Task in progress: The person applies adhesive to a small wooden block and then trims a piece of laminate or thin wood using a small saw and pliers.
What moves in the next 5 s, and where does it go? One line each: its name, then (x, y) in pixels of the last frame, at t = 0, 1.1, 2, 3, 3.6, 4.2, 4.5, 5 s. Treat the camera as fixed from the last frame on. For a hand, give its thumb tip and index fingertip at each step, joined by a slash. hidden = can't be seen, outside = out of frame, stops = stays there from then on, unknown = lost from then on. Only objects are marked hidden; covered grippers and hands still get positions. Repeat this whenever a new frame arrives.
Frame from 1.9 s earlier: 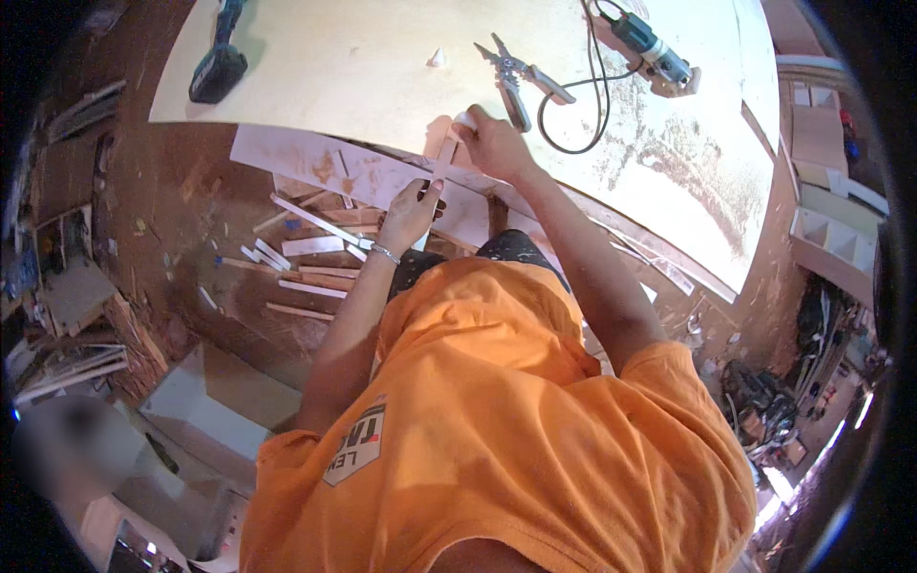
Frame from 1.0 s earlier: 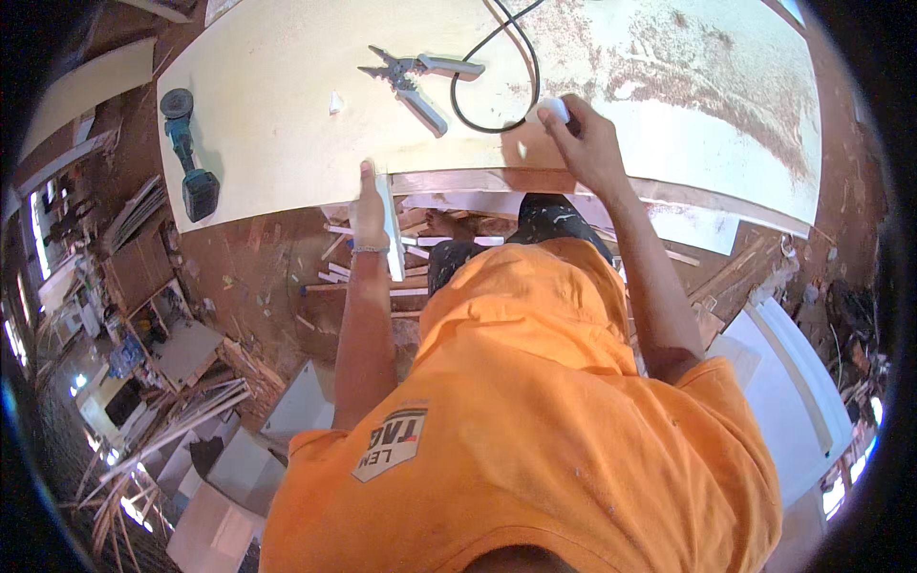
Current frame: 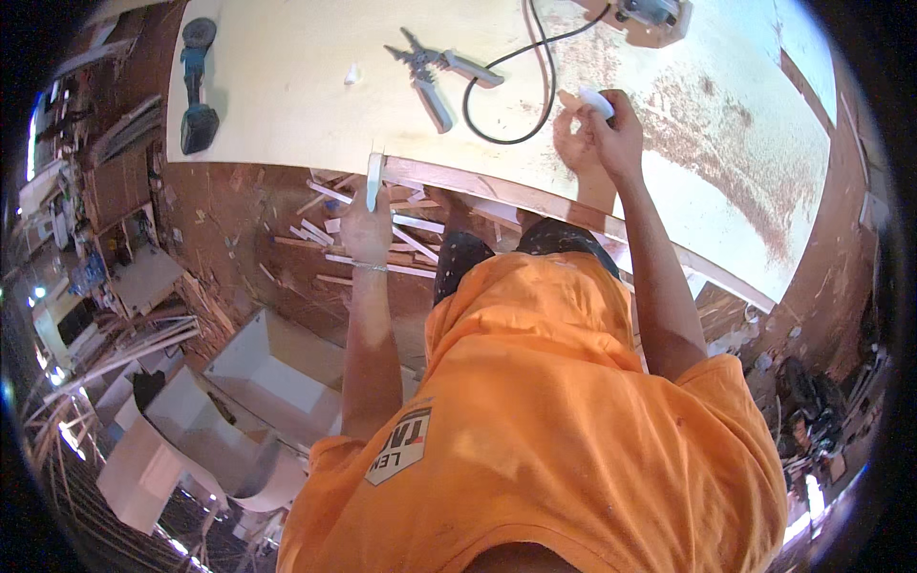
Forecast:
small white glue bottle: (596, 103) (455, 19) (434, 16) stops
narrow white wooden strip: (374, 186) (386, 162) (390, 158) (367, 158) (384, 163) (396, 189) (396, 180) (386, 174)
dark pointed hand saw: hidden outside outside hidden outside (338, 133) (346, 140) (357, 133)
left hand: (386, 190)/(375, 183) (400, 163)/(381, 151) (405, 163)/(385, 151) (374, 148)/(359, 140) (387, 172)/(390, 170) (343, 162)/(359, 152) (411, 160)/(419, 154) (411, 175)/(420, 180)
right hand: (588, 108)/(593, 103) (463, 27)/(471, 20) outside unknown

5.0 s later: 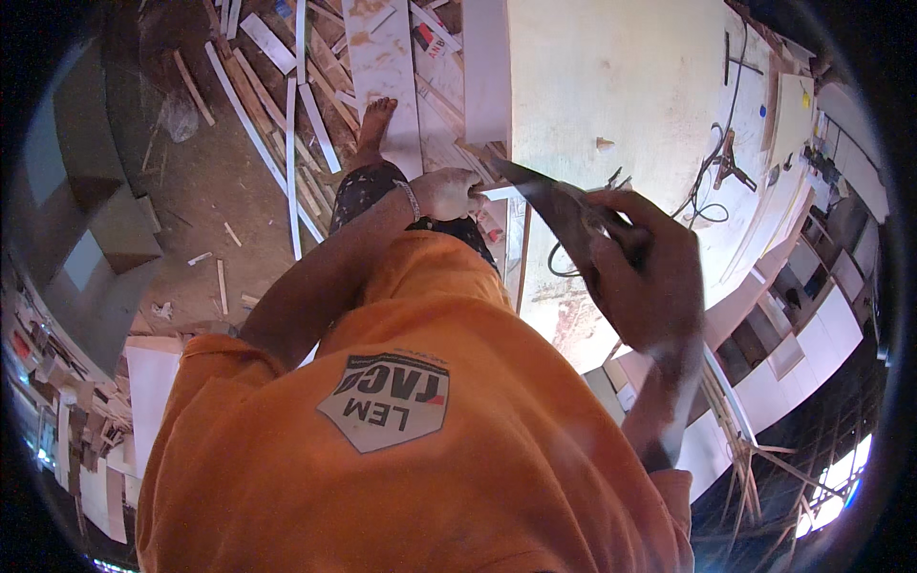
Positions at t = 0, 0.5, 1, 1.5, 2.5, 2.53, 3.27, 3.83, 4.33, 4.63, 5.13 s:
dark pointed hand saw: (566, 213) (520, 169) (534, 188) (557, 223) (512, 180) (512, 180) (527, 278) (509, 205) (509, 195) (522, 293) (514, 288)
left hand: (485, 202)/(470, 198) (484, 201)/(467, 198) (485, 200)/(467, 198) (484, 201)/(466, 201) (478, 198)/(462, 196) (477, 197)/(461, 195) (473, 192)/(465, 183) (477, 190)/(459, 187) (472, 212)/(471, 182) (472, 195)/(458, 180) (477, 191)/(455, 185)
right hand: (597, 224)/(582, 194) (547, 182)/(549, 171) (564, 206)/(559, 183) (575, 242)/(576, 218) (532, 249)/(543, 211) (530, 243)/(541, 204) (555, 347)/(569, 314) (530, 276)/(542, 247) (526, 262)/(535, 233) (547, 350)/(553, 321) (536, 342)/(545, 310)

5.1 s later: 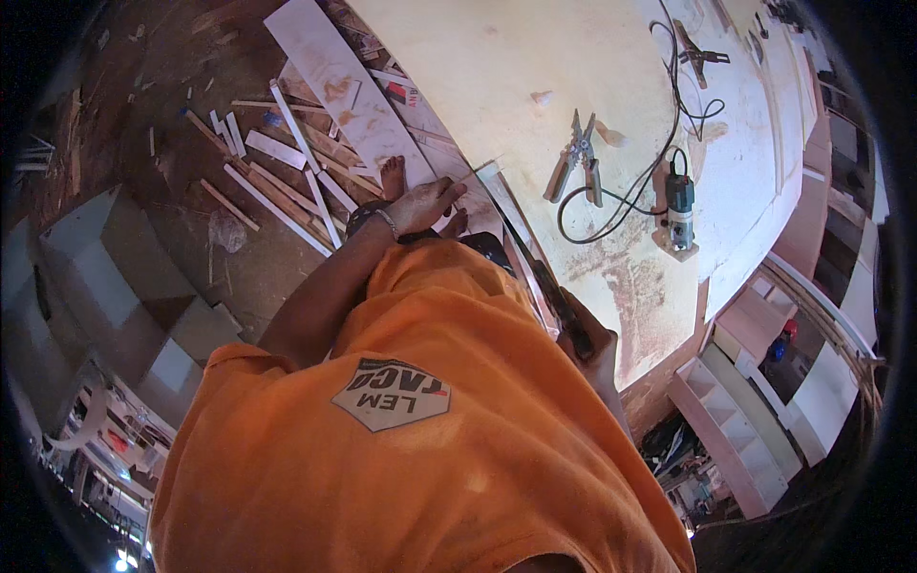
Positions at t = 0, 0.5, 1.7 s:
narrow white wooden strip: (466, 179) (404, 164) (436, 194)
dark pointed hand saw: (539, 271) (541, 221) (665, 120)
left hand: (463, 193)/(449, 198) (412, 182)/(402, 172) (452, 152)/(453, 159)
right hand: (557, 309)/(555, 273) (603, 302)/(588, 282) (635, 164)/(642, 138)

